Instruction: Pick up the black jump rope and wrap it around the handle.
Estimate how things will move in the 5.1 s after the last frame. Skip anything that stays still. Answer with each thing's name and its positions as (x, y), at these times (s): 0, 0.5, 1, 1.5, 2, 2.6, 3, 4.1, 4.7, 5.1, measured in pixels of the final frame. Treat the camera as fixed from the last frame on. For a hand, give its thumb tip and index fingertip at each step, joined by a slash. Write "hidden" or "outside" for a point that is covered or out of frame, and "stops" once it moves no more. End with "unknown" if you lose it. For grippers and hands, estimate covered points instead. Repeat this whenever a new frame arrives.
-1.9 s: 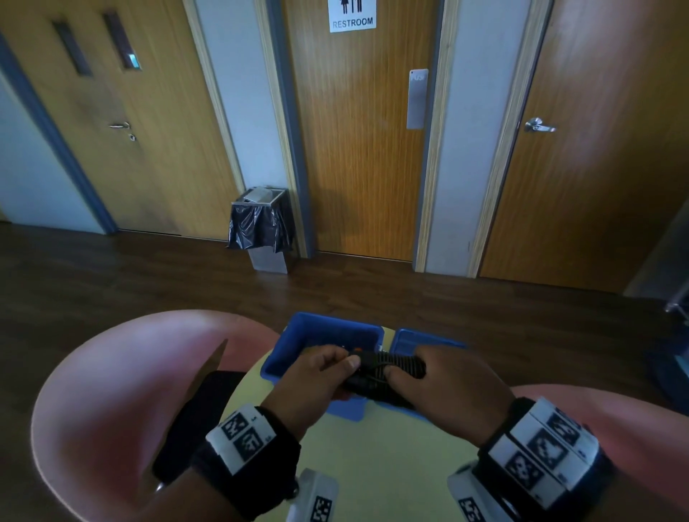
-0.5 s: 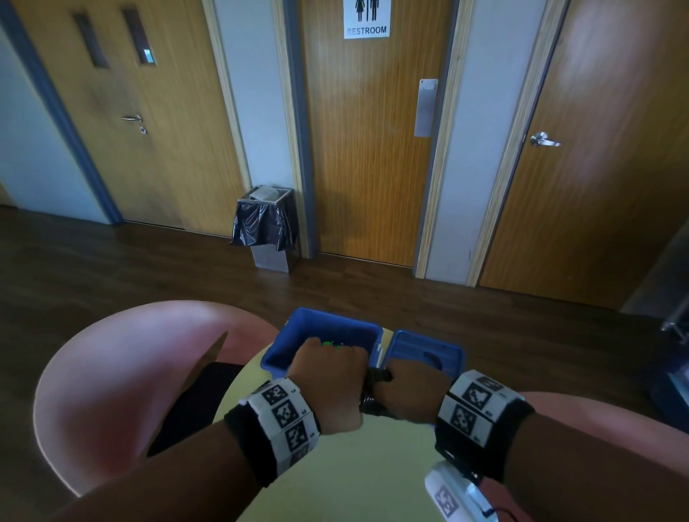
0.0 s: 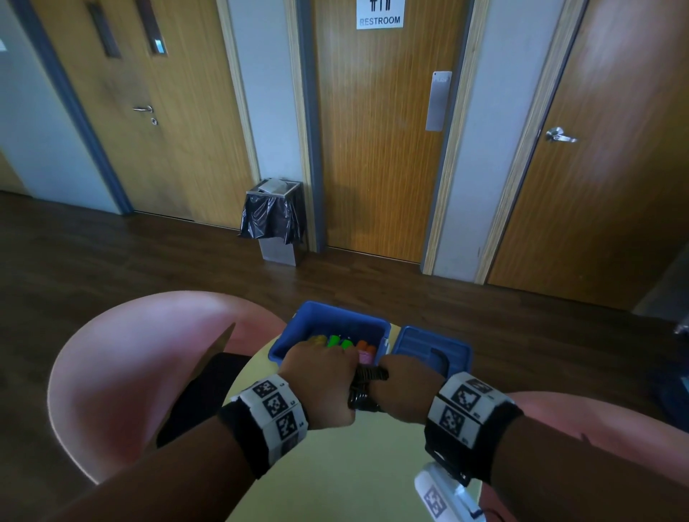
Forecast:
black jump rope: (364, 387) (361, 381) (382, 337) (388, 351) (321, 306) (226, 254) (198, 243) (335, 274) (377, 287) (386, 284)
left hand: (358, 399)/(354, 367) (357, 390)/(350, 357) (391, 369)/(371, 352) (396, 394)/(397, 372) (351, 308)/(348, 309) (220, 233)/(258, 251) (198, 248)/(233, 243) (354, 289)/(357, 258) (399, 306)/(388, 266) (407, 307)/(398, 264)
right hand: (366, 382)/(378, 391) (362, 377)/(376, 383) (379, 345)/(402, 289) (381, 342)/(389, 281) (341, 333)/(347, 315) (222, 263)/(233, 253) (223, 250)/(218, 245) (379, 289)/(363, 271) (416, 310)/(395, 297) (419, 304)/(406, 310)

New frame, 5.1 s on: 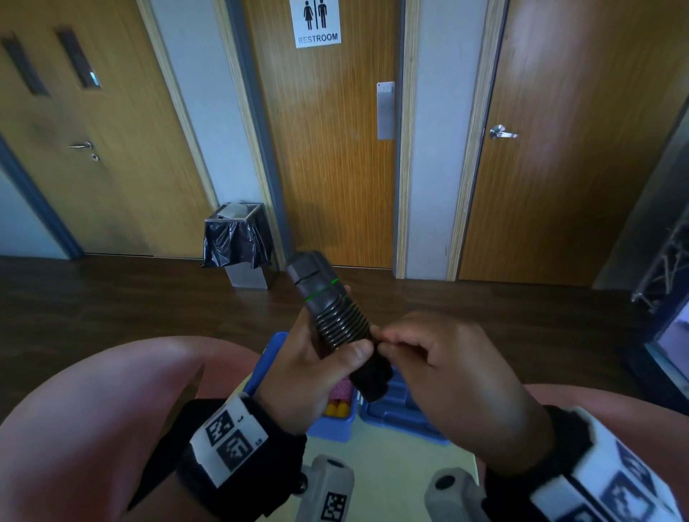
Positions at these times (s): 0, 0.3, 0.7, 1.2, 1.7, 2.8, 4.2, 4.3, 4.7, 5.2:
black jump rope: (341, 324) (341, 327) (330, 335) (325, 335) (336, 331) (335, 338) (358, 308) (361, 306) (361, 301) (344, 311)
left hand: (366, 348)/(353, 297) (363, 355)/(353, 297) (358, 361)/(346, 297) (352, 365)/(347, 313) (359, 345)/(355, 314) (356, 356)/(359, 336) (367, 334)/(370, 297) (369, 330)/(370, 298) (376, 326)/(369, 292) (361, 326)/(349, 300)
right hand: (379, 343)/(366, 351) (372, 341)/(389, 340) (360, 347)/(379, 380) (346, 345)/(366, 385) (369, 343)/(380, 375) (360, 354)/(378, 371) (379, 320)/(351, 321) (381, 321)/(355, 318) (384, 315)/(362, 306) (361, 324)/(332, 309)

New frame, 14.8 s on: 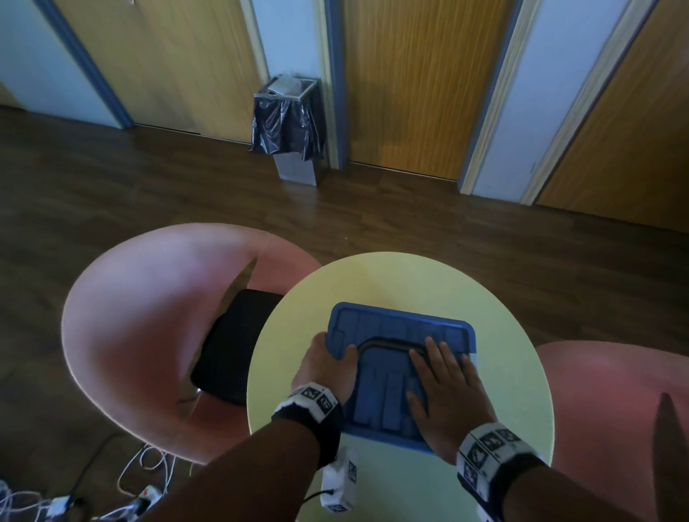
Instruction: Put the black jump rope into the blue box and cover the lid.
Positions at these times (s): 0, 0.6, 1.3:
left hand: (352, 343)/(332, 336) (328, 350)/(330, 356) (345, 359)/(326, 364)
right hand: (410, 399)/(420, 368) (403, 391)/(415, 346) (402, 393)/(415, 348)

